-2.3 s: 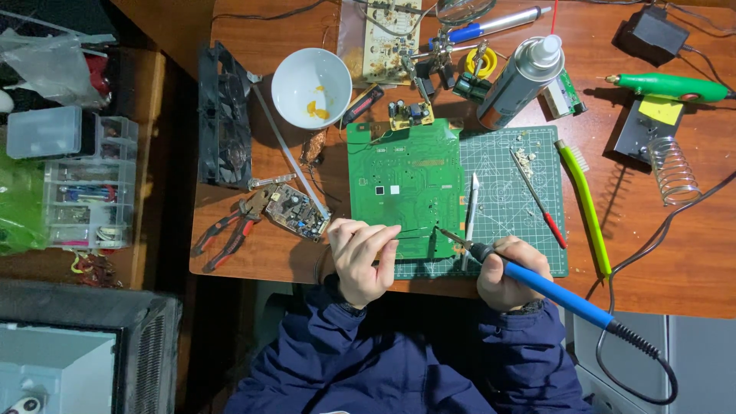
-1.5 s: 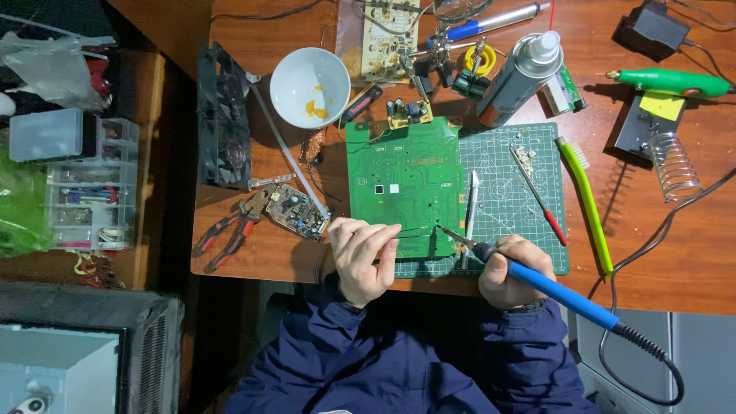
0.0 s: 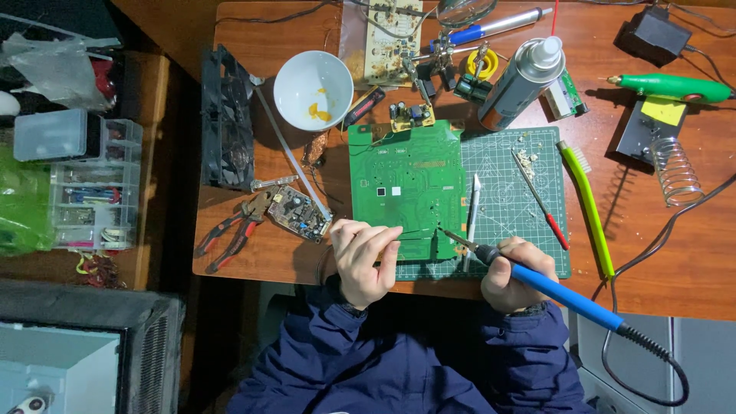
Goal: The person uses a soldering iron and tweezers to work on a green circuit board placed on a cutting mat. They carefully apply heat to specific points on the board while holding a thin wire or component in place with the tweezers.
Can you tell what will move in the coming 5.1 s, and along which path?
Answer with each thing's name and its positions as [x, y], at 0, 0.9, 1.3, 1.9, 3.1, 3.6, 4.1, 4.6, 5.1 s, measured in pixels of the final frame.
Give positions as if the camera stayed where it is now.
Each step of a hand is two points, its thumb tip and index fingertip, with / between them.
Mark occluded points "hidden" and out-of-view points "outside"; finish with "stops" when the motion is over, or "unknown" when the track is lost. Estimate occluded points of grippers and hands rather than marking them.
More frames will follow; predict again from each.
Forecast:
blue soldering iron: [537, 281] [533, 282] [531, 282] [535, 285] [548, 271] [545, 272] [541, 270] [544, 272] [541, 259]
right hand: [501, 261]/[509, 258] [497, 260]/[506, 257] [495, 262]/[504, 259] [501, 267]/[507, 260] [516, 251]/[519, 252] [511, 249]/[517, 249] [510, 250]/[514, 249] [514, 251]/[519, 248] [514, 236]/[535, 231]

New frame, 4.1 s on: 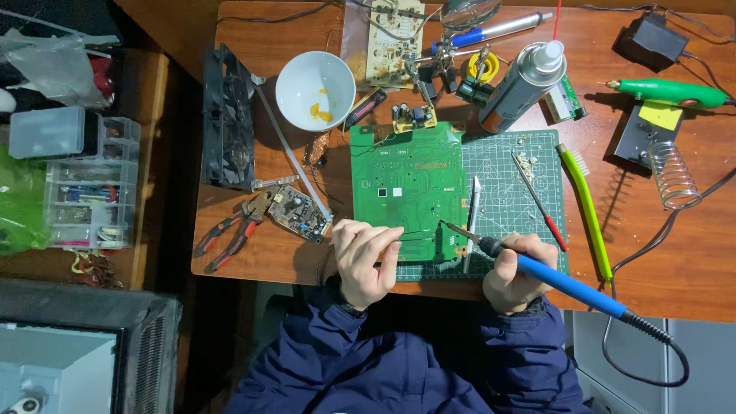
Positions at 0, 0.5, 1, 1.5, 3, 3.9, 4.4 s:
right hand: [510, 251]/[514, 250] [514, 252]/[518, 249] [514, 238]/[535, 233] [503, 253]/[515, 242] [496, 251]/[508, 246] stops

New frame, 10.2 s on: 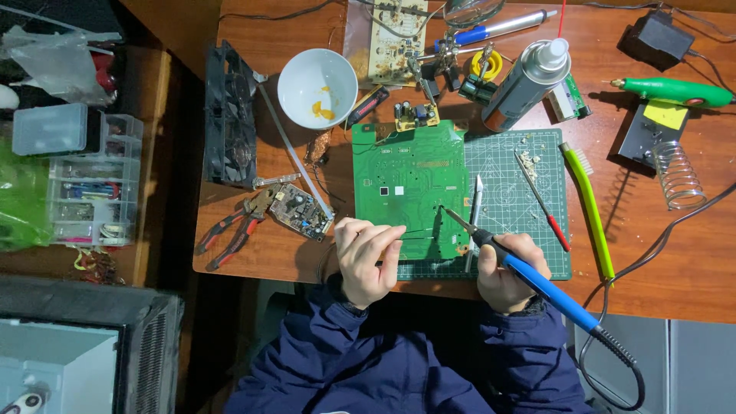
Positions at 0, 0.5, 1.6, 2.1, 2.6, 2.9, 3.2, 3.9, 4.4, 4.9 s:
blue soldering iron: [527, 273] [533, 274] [531, 269] [534, 269] [541, 268] [560, 275] [566, 282] [584, 284] [602, 292] [603, 289]
thin solder wire: [408, 231] [408, 231] [408, 232] [409, 231] [409, 231] [409, 231] [408, 232] [458, 234] [483, 236] hidden
left hand: [399, 241]/[404, 228] [399, 240]/[405, 229] [398, 240]/[406, 228] [399, 241]/[405, 228] [399, 241]/[405, 228] [400, 240]/[407, 228] [399, 241]/[406, 229] [446, 244]/[456, 233] [474, 242]/[481, 236] [472, 219]/[486, 216]
right hand: [485, 246]/[500, 242] [490, 248]/[506, 241] [489, 243]/[504, 239] [492, 244]/[507, 240] [499, 243]/[516, 240] [528, 256]/[530, 248] [534, 259]/[536, 254] [561, 261]/[560, 251] [587, 275]/[586, 256] [587, 273]/[584, 253]

